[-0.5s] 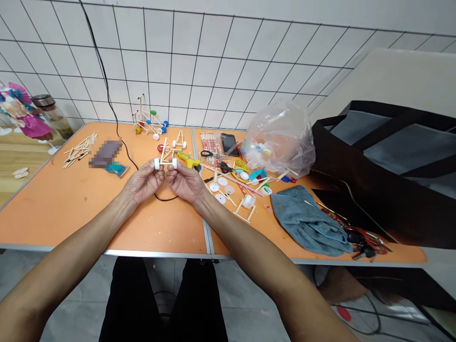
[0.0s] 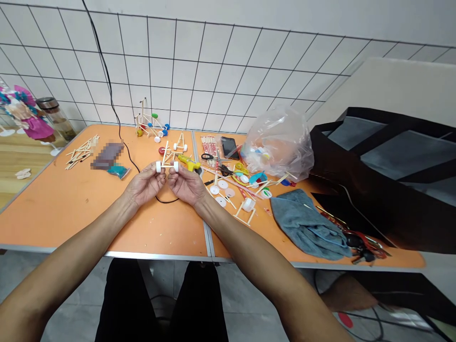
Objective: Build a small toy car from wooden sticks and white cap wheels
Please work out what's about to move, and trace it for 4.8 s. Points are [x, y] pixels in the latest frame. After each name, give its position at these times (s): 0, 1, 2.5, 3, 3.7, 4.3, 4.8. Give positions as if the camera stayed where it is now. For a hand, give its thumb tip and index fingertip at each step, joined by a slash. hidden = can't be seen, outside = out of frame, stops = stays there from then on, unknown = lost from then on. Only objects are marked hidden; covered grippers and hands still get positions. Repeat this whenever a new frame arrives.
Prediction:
wooden stick axle assembly with two white cap wheels: [167, 165] [163, 163] [168, 167] [158, 162] stops
short wooden stick: hidden hidden [175, 182] [175, 182] [180, 168] [183, 164] [178, 161]
right hand: [169, 164]/[169, 157] [175, 152]/[169, 161] [168, 171]/[172, 165] [182, 176]/[177, 181] [178, 169]/[179, 171] [171, 159]/[185, 165] [171, 165]/[178, 164]

